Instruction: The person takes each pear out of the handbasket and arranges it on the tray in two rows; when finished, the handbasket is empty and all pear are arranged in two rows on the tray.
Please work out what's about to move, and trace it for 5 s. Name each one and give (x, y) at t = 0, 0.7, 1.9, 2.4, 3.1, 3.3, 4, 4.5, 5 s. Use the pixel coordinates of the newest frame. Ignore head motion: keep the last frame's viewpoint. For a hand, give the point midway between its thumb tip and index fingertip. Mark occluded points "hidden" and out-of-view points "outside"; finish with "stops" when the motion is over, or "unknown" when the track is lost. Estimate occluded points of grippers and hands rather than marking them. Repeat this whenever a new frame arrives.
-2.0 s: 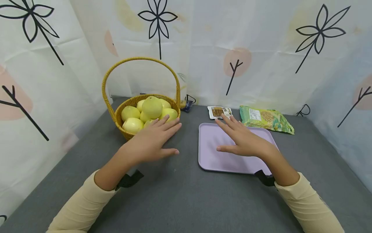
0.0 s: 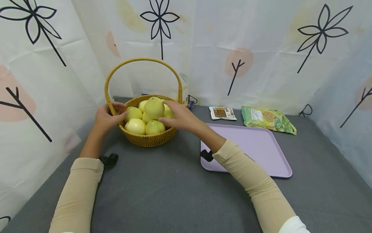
yellow-green pear: (154, 107) (154, 107) (179, 117) (206, 115) (211, 124) stops
right hand: (160, 110) (152, 104) (178, 114) (206, 113) (210, 121) (210, 122) (206, 119) (177, 114) (168, 117)

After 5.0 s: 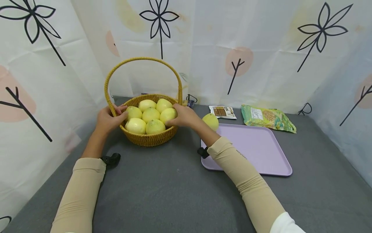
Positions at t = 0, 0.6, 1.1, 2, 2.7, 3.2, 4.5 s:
yellow-green pear: (169, 116) (168, 114) (168, 113) (168, 111) (169, 109) (177, 108) (218, 111)
right hand: (168, 116) (167, 112) (166, 111) (165, 108) (166, 106) (173, 105) (216, 108)

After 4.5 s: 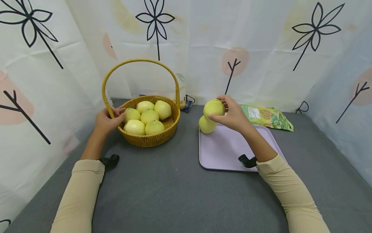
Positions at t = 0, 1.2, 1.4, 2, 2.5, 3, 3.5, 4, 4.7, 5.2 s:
yellow-green pear: (214, 111) (225, 122) stops
right hand: (213, 108) (223, 118) (223, 120) (223, 121) (219, 117) (201, 113) (166, 120) (151, 125) (150, 125) (151, 122)

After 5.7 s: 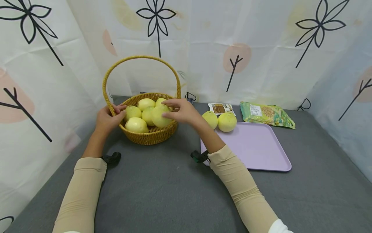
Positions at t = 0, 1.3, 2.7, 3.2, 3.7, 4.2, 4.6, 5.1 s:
yellow-green pear: (162, 116) (185, 112) (247, 118) (245, 122) stops
right hand: (161, 109) (184, 104) (246, 111) (244, 117) stops

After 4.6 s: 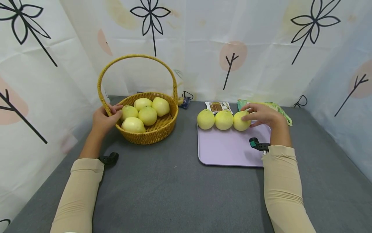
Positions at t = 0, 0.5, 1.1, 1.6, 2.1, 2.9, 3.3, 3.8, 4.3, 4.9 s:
right hand: (241, 115) (241, 115) (235, 104) (190, 102) (153, 100) (154, 107) (155, 106) (157, 107) (159, 101) (155, 99)

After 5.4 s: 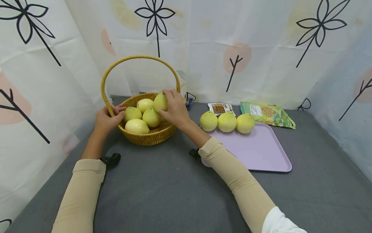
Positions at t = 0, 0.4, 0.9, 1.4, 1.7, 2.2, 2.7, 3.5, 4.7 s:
yellow-green pear: (162, 103) (165, 105) (168, 108) (173, 113) (182, 115) (206, 112) (227, 108) (269, 100) (265, 124)
right hand: (159, 100) (162, 103) (165, 106) (170, 110) (179, 112) (204, 111) (226, 106) (271, 96) (265, 120)

